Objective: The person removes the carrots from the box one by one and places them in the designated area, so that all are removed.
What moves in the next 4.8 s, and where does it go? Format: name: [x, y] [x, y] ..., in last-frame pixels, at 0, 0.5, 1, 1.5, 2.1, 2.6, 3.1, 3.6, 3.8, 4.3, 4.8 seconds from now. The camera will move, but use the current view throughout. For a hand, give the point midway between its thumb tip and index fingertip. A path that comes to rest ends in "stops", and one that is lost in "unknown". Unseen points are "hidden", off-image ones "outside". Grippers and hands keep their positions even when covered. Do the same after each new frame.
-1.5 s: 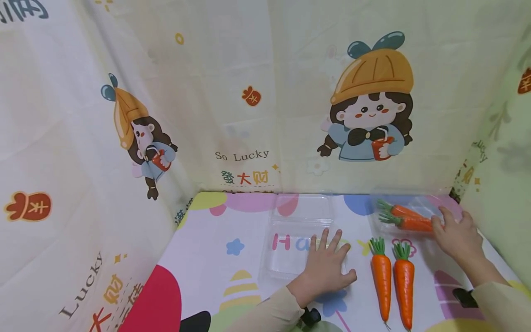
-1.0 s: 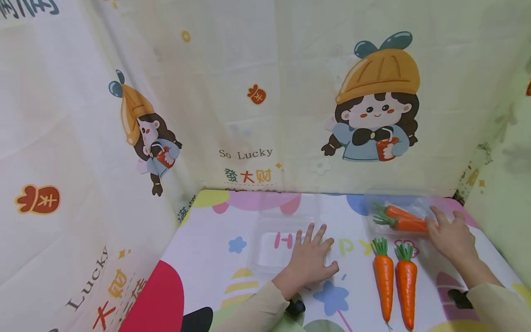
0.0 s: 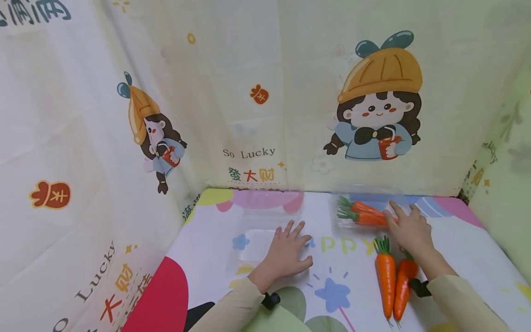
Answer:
clear plastic clamshell box: [265, 232] [255, 232] [247, 231] [234, 231] [238, 228] stops
clear plastic clamshell box: [367, 211] [353, 210] [338, 209] [329, 209] [329, 209] [327, 212] [326, 220] stops
orange toy carrot with green top: [368, 219] [353, 218] [338, 217] [329, 218] [327, 217] [324, 221] [322, 231] stops
orange toy carrot with green top: [365, 209] [352, 208] [338, 207] [329, 209] [328, 210] [325, 213] [323, 221] stops
left hand: [310, 249] [295, 248] [285, 247] [275, 238] [293, 219] [293, 224] [291, 236] [290, 239] [290, 239] [288, 236] [290, 227]
right hand: [392, 209] [377, 209] [361, 209] [351, 210] [371, 218] [367, 227] [367, 238] [368, 239] [367, 240] [366, 240] [371, 237]

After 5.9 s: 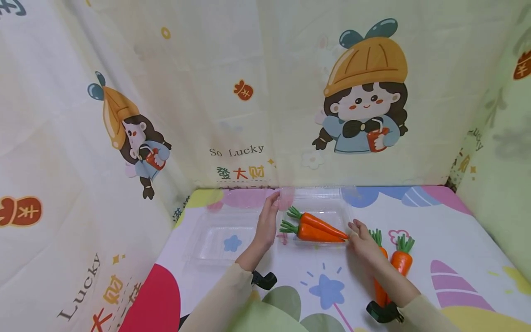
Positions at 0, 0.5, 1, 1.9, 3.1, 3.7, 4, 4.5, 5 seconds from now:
clear plastic clamshell box: [314, 218] [315, 219] [314, 219] [315, 233] stops
orange toy carrot with green top: [312, 233] [312, 241] [312, 249] [313, 259] [312, 259] [312, 259] stops
orange toy carrot with green top: [314, 223] [315, 230] [314, 237] [316, 247] stops
left hand: [278, 198] [277, 188] [276, 190] [278, 201] [282, 235] [277, 235] [279, 237] stops
right hand: [355, 228] [356, 236] [355, 242] [357, 252] [330, 248] [314, 259] [311, 260] [307, 262] [306, 262]

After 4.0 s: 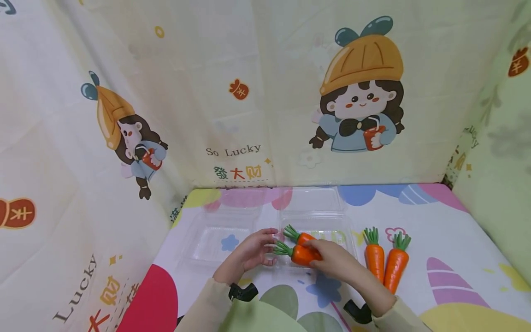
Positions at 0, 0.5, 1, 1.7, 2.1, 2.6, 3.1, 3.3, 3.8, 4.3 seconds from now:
orange toy carrot with green top: [308, 256] [304, 258] [305, 258] [308, 244] [314, 233] [324, 229] [332, 235] [337, 239] [358, 248] [396, 263]
right hand: [308, 259] [304, 261] [303, 261] [307, 245] [316, 227] [327, 218] [335, 222] [340, 225] [361, 233] [404, 246]

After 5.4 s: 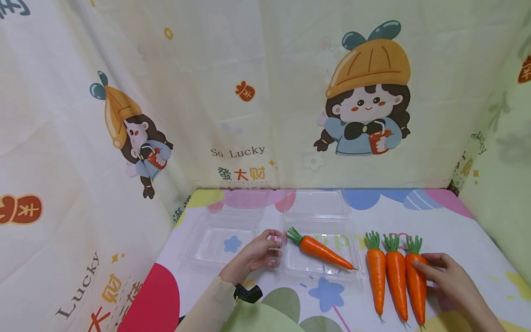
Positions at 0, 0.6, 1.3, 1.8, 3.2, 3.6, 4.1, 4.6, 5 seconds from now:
orange toy carrot with green top: [319, 249] [319, 249] [319, 249] [319, 249] [315, 250] [316, 250] [315, 249] [315, 236] [317, 236]
right hand: [424, 263] [429, 251] [398, 235] [355, 247] [311, 250] [308, 249] [307, 246] [310, 233] [315, 225]

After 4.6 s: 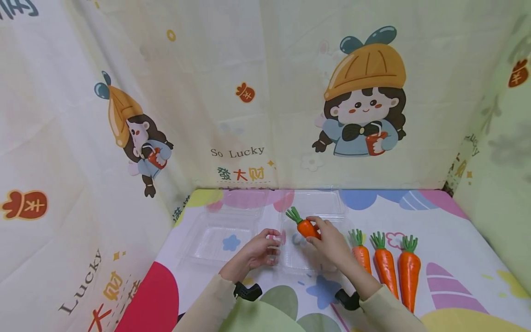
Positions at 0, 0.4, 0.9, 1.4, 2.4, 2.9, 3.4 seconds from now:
orange toy carrot with green top: [313, 234] [315, 234] [313, 236] [322, 240] [377, 258] [412, 271] [433, 275]
right hand: [308, 232] [313, 224] [315, 223] [326, 227] [383, 240] [425, 249] [444, 261]

